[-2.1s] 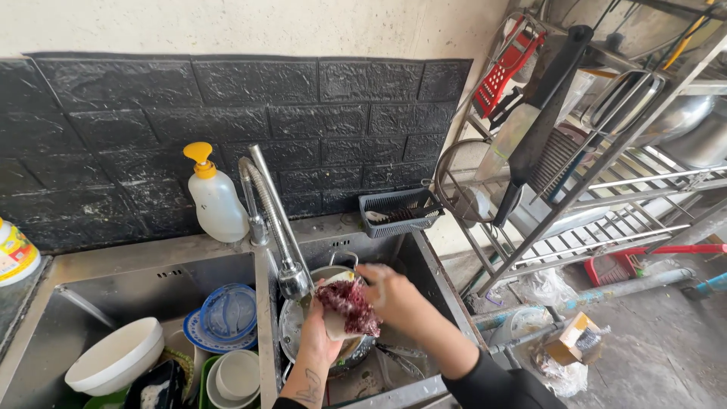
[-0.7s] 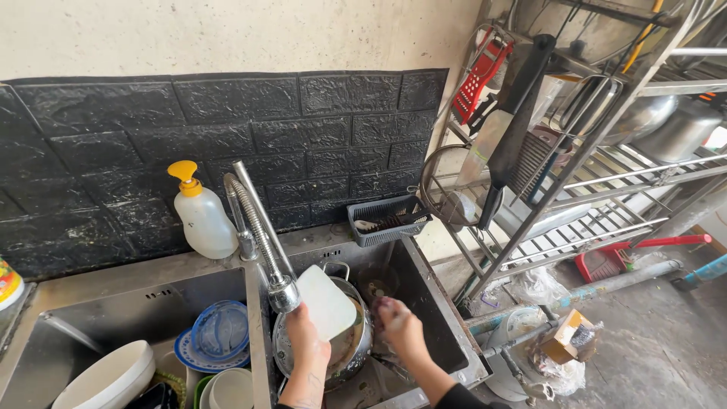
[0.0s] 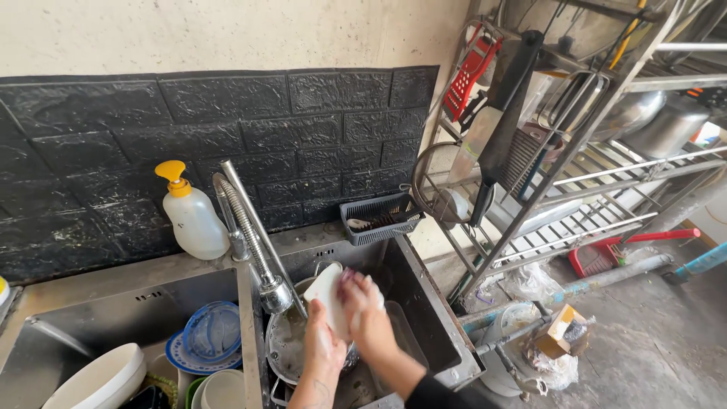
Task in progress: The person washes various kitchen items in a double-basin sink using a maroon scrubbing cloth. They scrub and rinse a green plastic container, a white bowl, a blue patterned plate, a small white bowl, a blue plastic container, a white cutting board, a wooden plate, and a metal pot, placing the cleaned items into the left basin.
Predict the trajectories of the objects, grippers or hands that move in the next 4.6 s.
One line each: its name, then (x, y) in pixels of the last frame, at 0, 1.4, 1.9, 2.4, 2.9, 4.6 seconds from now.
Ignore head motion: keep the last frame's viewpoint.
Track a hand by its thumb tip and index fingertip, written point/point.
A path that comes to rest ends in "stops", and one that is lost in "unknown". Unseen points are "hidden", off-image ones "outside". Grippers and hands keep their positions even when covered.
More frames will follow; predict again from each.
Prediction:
maroon scrubbing cloth: (352, 284) (365, 302) (333, 317) (378, 318) (419, 340) hidden
small white cutting board: (328, 298) (336, 305) (309, 333) (273, 351) (167, 337) (167, 337)
left hand: (317, 298)/(332, 287) (311, 299)/(315, 295) (301, 303)/(341, 299) (233, 350)/(257, 324) (233, 338)/(222, 322) (256, 325)/(252, 315)
right hand: (345, 303)/(347, 280) (349, 297)/(359, 296) (333, 363)/(319, 317) (391, 338)/(372, 308) (422, 354)/(416, 328) unknown

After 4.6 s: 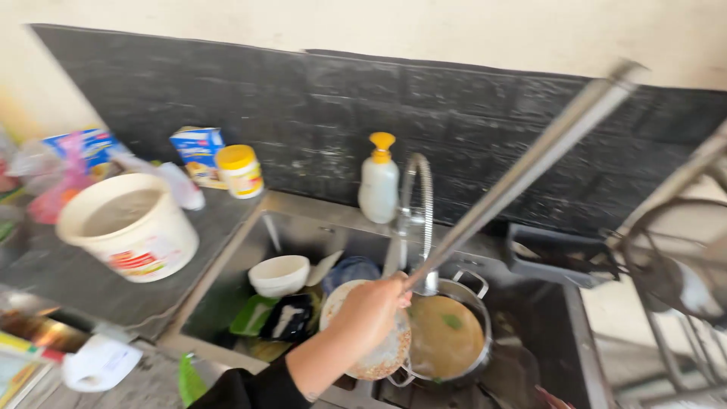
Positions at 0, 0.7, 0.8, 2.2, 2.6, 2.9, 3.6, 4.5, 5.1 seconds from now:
maroon scrubbing cloth: hidden hidden outside (562, 400) (472, 309) (468, 292) (516, 294) (571, 340) (548, 280)
long-handled round metal press: (454, 241) (202, 141) (197, 142) (282, 224) stops
wooden plate with cream underside: (443, 336) (443, 336) (443, 336) (451, 314) (447, 320) (481, 343) (492, 328) (511, 330) (509, 328)
left hand: (405, 302)/(403, 291) (229, 186)/(231, 186) (222, 181)/(222, 178) (420, 308)/(430, 296) (405, 295)/(410, 295) (432, 310)/(440, 307) (456, 299)/(468, 305) (467, 307)/(475, 314) (480, 319)/(486, 319)

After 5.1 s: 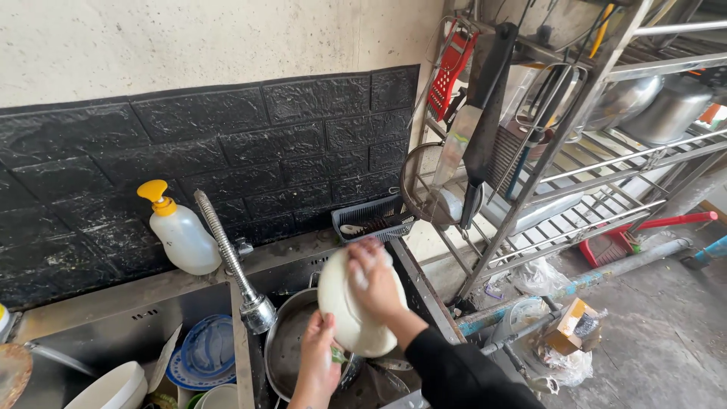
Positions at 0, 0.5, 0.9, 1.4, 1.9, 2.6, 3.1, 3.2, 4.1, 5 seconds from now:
maroon scrubbing cloth: (363, 250) (336, 251) (366, 296) (401, 348) (421, 359) (420, 358) (420, 360) (419, 360) hidden (392, 215)
wooden plate with cream underside: (361, 302) (366, 304) (333, 277) (147, 295) outside outside stops
two-handled metal pot: (304, 347) (304, 347) (304, 347) (304, 347) (304, 347) (304, 347) (314, 331) (318, 325) (347, 315) (411, 300)
left hand: (331, 314)/(338, 308) (332, 316)/(332, 309) (307, 308)/(313, 297) (120, 398)/(95, 397) outside (294, 378)/(280, 400) (281, 368)/(285, 381) (284, 350)/(288, 357) (332, 346)/(339, 319) (314, 312)/(314, 279)
right hand: (351, 268)/(349, 251) (328, 276)/(319, 265) (374, 291)/(368, 290) (411, 321)/(403, 317) (432, 331)/(425, 320) (431, 338)/(424, 326) (427, 338)/(419, 327) (427, 339)/(419, 328) (372, 305)/(374, 295) (393, 185)/(390, 188)

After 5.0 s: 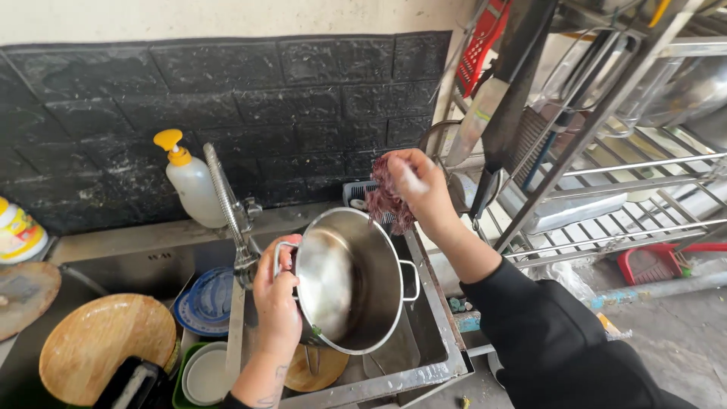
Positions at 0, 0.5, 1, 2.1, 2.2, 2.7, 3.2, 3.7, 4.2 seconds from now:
maroon scrubbing cloth: (389, 193) (317, 294) (240, 388) (189, 295) (191, 293) (200, 282) (210, 270) hidden hidden
two-handled metal pot: (346, 281) (310, 339) outside outside (111, 405) (121, 404) (123, 403) (126, 408) (138, 393)
left hand: (293, 280)/(297, 248) (259, 351)/(256, 308) outside/(130, 402) outside/(71, 402) outside/(73, 397) outside/(102, 355) (83, 372)/(115, 333) (102, 390)/(121, 340) outside/(111, 348)
right hand: (393, 161)/(391, 164) (329, 323)/(321, 307) (258, 377)/(245, 360) (166, 309)/(165, 311) (170, 371)/(172, 368) (135, 374)/(128, 390) (239, 306)/(203, 304) (191, 269)/(177, 307) (212, 299)/(178, 300)

